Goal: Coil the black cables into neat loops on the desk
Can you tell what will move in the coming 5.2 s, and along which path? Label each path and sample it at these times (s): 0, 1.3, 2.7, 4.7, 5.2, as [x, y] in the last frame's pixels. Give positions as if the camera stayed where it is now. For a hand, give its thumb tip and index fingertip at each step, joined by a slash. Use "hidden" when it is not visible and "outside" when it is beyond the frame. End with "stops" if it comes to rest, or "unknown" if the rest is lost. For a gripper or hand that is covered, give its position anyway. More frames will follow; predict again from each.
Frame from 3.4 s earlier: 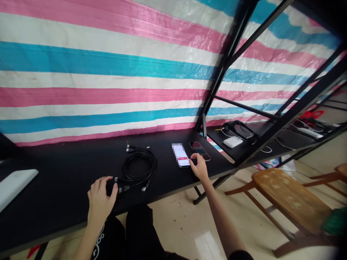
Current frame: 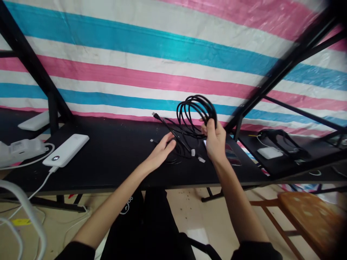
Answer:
thick black cable: [197, 114] [76, 127] [131, 140] [290, 119] [273, 118]
black cable: [194, 118] [75, 133] [133, 145] hidden hidden
small coiled black cable: [175, 150] [169, 151] hidden [133, 173] [133, 173]
left hand: [175, 145]/[175, 135] [21, 64]/[96, 92] [168, 165]/[174, 170] unknown
right hand: [211, 119]/[200, 120] [167, 165]/[163, 153] [218, 162]/[234, 155] [340, 97]/[310, 103] unknown

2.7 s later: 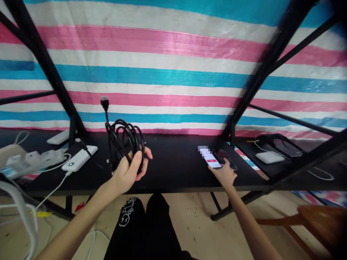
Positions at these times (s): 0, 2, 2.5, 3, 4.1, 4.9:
thick black cable: [126, 143] [255, 122] [235, 122] [209, 121] [170, 141] [141, 107]
black cable: [124, 143] hidden hidden [79, 90] [116, 155] [116, 155]
right hand: [210, 166]/[225, 159] [273, 103]/[258, 109] unknown

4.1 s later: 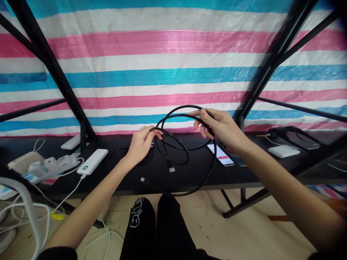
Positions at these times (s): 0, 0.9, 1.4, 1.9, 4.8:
thick black cable: [185, 141] [154, 109] [169, 110] [166, 129] outside
left hand: [156, 129]/[161, 134] [117, 105]/[126, 109] [92, 116]/[100, 120] [128, 115]/[129, 115] [120, 118]/[119, 123]
right hand: [198, 108]/[189, 116] [178, 144]/[168, 146] [249, 108]/[241, 115] [219, 123]/[222, 136] unknown

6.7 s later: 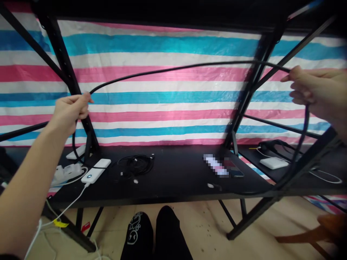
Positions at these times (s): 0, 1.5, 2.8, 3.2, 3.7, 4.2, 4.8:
thick black cable: [187, 66] [142, 131] [119, 132] [120, 141] [148, 135] [152, 136] [142, 147]
left hand: [92, 94]/[93, 103] [131, 139]/[124, 135] [94, 103]/[104, 116] [71, 134]/[78, 144] [141, 154]/[141, 142] [128, 164]/[121, 155] [142, 149]/[149, 143]
right hand: [289, 68]/[282, 81] [148, 110]/[147, 117] [132, 162]/[141, 168] [151, 157]/[153, 157] [151, 134]/[149, 135] [155, 121]/[152, 130] [145, 125]/[140, 133]

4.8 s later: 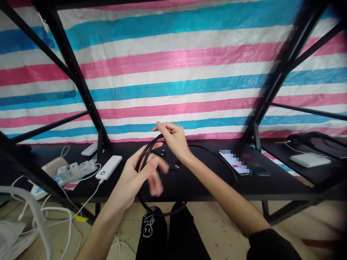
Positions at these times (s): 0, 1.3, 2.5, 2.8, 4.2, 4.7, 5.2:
thick black cable: [155, 148] [153, 140] [173, 139] [166, 141] [172, 156] [168, 161] [167, 163]
left hand: [156, 153]/[163, 143] [145, 143]/[151, 148] [161, 138]/[153, 154] [153, 135]/[148, 153] [171, 155]/[172, 156] [150, 163]/[153, 182] [153, 173]/[143, 180]
right hand: [157, 122]/[152, 131] [166, 154]/[167, 139] [190, 153]/[186, 145] [182, 159]/[182, 145] [186, 155]/[184, 151] [178, 159]/[175, 153] [191, 163]/[184, 157]

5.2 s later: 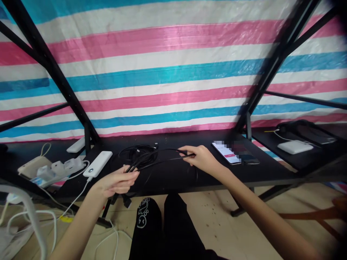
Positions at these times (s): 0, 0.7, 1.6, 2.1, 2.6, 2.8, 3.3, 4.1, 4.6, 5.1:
thick black cable: [157, 159] [155, 154] [158, 155] [164, 163] [165, 151] [177, 142] [199, 135] [185, 120] [170, 112] [162, 121]
left hand: [140, 171]/[130, 179] [166, 176]/[144, 199] [166, 193]/[164, 171] [159, 162]/[161, 166] [149, 150]/[150, 138] [134, 149]/[133, 136] [87, 148]/[88, 152] [129, 123]/[132, 124] [135, 104]/[137, 103] [126, 100]/[139, 120]
right hand: [183, 156]/[176, 151] [178, 148]/[165, 150] [172, 144]/[169, 146] [169, 187]/[157, 151] [175, 163]/[162, 147] [190, 133]/[184, 132] [210, 129]/[212, 126] [197, 84]/[189, 96] [193, 69]/[178, 88] [172, 107]/[167, 115]

